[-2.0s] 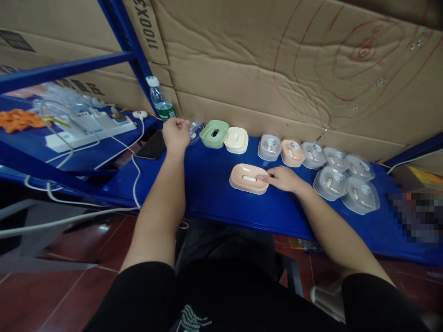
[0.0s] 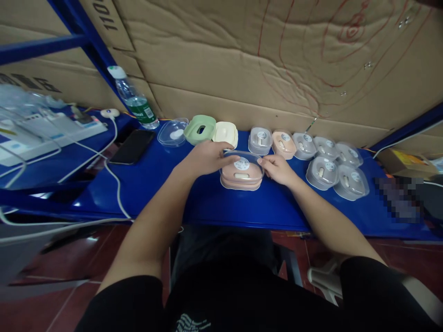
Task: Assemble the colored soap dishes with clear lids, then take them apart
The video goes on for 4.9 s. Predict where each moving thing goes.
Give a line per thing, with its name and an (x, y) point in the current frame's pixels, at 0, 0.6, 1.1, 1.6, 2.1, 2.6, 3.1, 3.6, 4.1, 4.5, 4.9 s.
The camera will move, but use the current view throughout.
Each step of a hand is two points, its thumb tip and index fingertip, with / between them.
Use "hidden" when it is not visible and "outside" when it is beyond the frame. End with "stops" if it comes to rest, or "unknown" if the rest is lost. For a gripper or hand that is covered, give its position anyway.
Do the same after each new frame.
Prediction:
pink soap dish: (241, 179) (241, 177) (242, 177) (241, 174) (265, 177) (304, 171) stops
clear lid: (242, 166) (241, 170) (242, 170) (241, 168) (266, 173) (304, 168) stops
cream soap dish base: (226, 134) (226, 134) (226, 134) (226, 134) (226, 134) (226, 134) (226, 134) (226, 134) (226, 134) (227, 136) (242, 142)
left hand: (237, 158)/(233, 152) (238, 161)/(228, 168) (239, 162)/(229, 168) (237, 160)/(227, 168) (251, 178)/(254, 171) (234, 149)/(232, 145) (234, 154)/(232, 146) (225, 144)/(221, 136) (232, 155)/(232, 142) (225, 150)/(229, 146) (226, 140)/(222, 135)
right hand: (256, 159)/(266, 172) (254, 164)/(266, 176) (253, 173)/(264, 177) (253, 169)/(265, 172) (253, 172)/(253, 166) (255, 173)/(263, 172) (265, 148)/(265, 150) (273, 144)/(275, 149) (274, 143)/(276, 148) (269, 146)/(271, 151) (264, 152)/(269, 142)

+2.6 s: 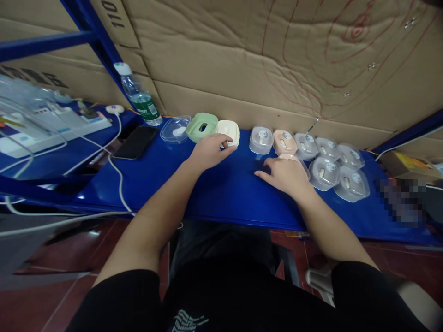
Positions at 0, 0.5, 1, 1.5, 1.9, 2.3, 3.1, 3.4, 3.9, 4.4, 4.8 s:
cream soap dish base: (229, 132) (229, 132) (229, 132) (229, 132) (229, 134) (243, 140) (242, 173) (242, 180) (237, 184) stops
green slotted soap dish: (202, 126) (202, 126) (202, 126) (202, 126) (202, 126) (202, 126) (201, 127) (203, 128) (225, 113) (245, 161) (237, 172)
left hand: (235, 148)/(233, 143) (236, 153)/(233, 145) (227, 142)/(223, 134) (233, 153)/(234, 141) (227, 148)/(231, 144) (227, 138)/(224, 133) (225, 146)/(222, 141) (216, 150)/(215, 143) (216, 123)/(216, 113) (239, 139)/(244, 145) (234, 163)/(232, 165)
right hand: (256, 172)/(264, 171) (267, 148)/(267, 149) (275, 144)/(276, 149) (275, 143)/(277, 148) (271, 145)/(273, 150) (265, 151)/(270, 141) (251, 168)/(267, 175) (250, 171)/(264, 175) (256, 159)/(258, 152) (261, 156)/(266, 159) (251, 165)/(264, 172)

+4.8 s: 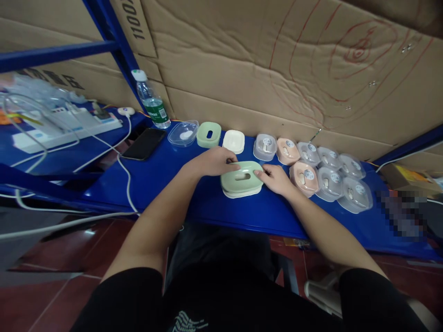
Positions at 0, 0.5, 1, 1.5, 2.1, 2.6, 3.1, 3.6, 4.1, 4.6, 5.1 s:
green slotted soap dish: (242, 177) (241, 180) (241, 179) (240, 180) (241, 181) (240, 182) (240, 182) (237, 182) (238, 182) (242, 178) (284, 175)
clear lid: (183, 134) (183, 134) (183, 134) (187, 131) (201, 120) (251, 153) (244, 175) (238, 178) (239, 178) (242, 173) (286, 172)
left hand: (238, 168)/(235, 170) (241, 172)/(235, 173) (216, 137)/(213, 135) (192, 142)/(189, 140) (203, 127)/(194, 119) (242, 142)/(243, 137) (240, 171)/(233, 171) (235, 177)/(230, 177) (236, 177)/(237, 175) (241, 174)/(245, 171) (254, 184)/(264, 178)
right hand: (254, 171)/(266, 178) (252, 175)/(265, 185) (250, 176)/(264, 186) (250, 176)/(265, 185) (250, 176)/(266, 184) (255, 170)/(273, 140) (251, 191)/(248, 160) (249, 195)/(243, 164) (249, 196)/(244, 163) (248, 189)/(247, 158) (238, 201)/(233, 178)

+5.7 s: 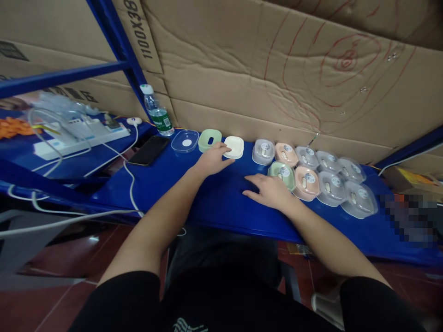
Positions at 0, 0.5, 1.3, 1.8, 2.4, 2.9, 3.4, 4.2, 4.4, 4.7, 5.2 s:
cream soap dish base: (234, 147) (233, 161) (232, 174) (224, 197) (234, 181) hidden hidden hidden hidden hidden hidden
green slotted soap dish: (210, 140) (210, 140) (211, 141) (221, 149) (240, 158) (234, 177) (229, 177) (233, 173) (233, 173) (232, 169) (228, 164)
clear lid: (185, 141) (185, 141) (185, 141) (185, 141) (185, 141) (185, 141) (187, 138) (189, 140) (196, 129) (220, 125) (215, 131)
left hand: (233, 161)/(232, 152) (237, 165)/(234, 164) (224, 155)/(217, 145) (226, 154)/(213, 142) (234, 168)/(233, 146) (225, 177)/(231, 163) (203, 145)/(192, 138) (203, 148)/(185, 136) (205, 138)/(193, 128) (221, 135)/(215, 124) (211, 136)/(217, 137)
right hand: (245, 192)/(244, 179) (241, 202)/(235, 190) (237, 206)/(229, 185) (241, 197)/(232, 186) (243, 186)/(240, 173) (242, 193)/(236, 180) (246, 189)/(230, 179) (244, 187)/(236, 178) (244, 183)/(238, 175) (240, 182)/(240, 174) (236, 177)/(240, 172)

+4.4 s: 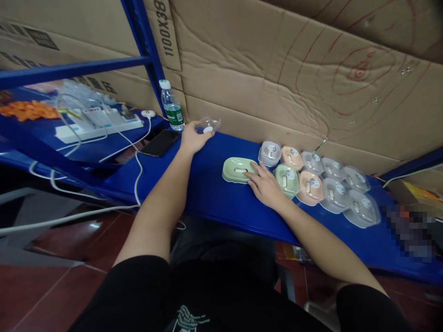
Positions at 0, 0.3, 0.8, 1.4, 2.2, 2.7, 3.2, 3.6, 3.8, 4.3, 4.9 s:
clear lid: (208, 126) (232, 123) (227, 128) (226, 131) (227, 132) (233, 135) (237, 136) (237, 135) (237, 136) (233, 137) (236, 147)
left hand: (215, 135)/(205, 125) (231, 133)/(226, 123) (222, 134)/(226, 136) (219, 135)/(225, 143) (219, 134)/(224, 140) (226, 139)/(228, 143) (227, 142)/(231, 145) (228, 140)/(231, 144) (228, 139)/(231, 144) (227, 140)/(230, 143) (229, 145)/(229, 136)
right hand: (250, 182)/(244, 174) (245, 181)/(245, 173) (242, 176)/(246, 171) (232, 178)/(242, 160) (232, 173)/(243, 153) (230, 175)/(239, 157) (229, 180)/(238, 158) (229, 179)/(239, 156) (229, 179)/(238, 155) (231, 175)/(244, 149) (246, 157)/(252, 170)

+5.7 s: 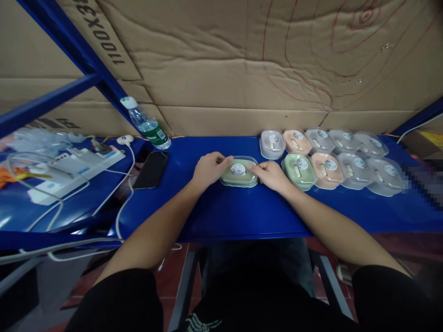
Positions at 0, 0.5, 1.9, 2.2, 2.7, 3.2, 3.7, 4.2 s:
green slotted soap dish: (239, 174) (240, 173) (246, 176) (246, 176) (246, 177) (244, 173) (272, 168) (275, 164)
clear lid: (239, 169) (240, 168) (246, 172) (246, 172) (246, 172) (245, 168) (272, 164) (274, 161)
left hand: (233, 158)/(227, 164) (232, 159)/(228, 164) (239, 164)/(233, 176) (242, 168)/(240, 169) (245, 170)/(242, 168) (237, 160)/(234, 160) (246, 169)/(248, 165) (245, 177)/(245, 173)
right hand: (246, 165)/(261, 180) (251, 161)/(256, 159) (255, 155)/(255, 159) (255, 154)/(255, 158) (255, 155)/(254, 157) (251, 162)/(250, 153) (240, 184)/(236, 180) (246, 179)/(243, 176)

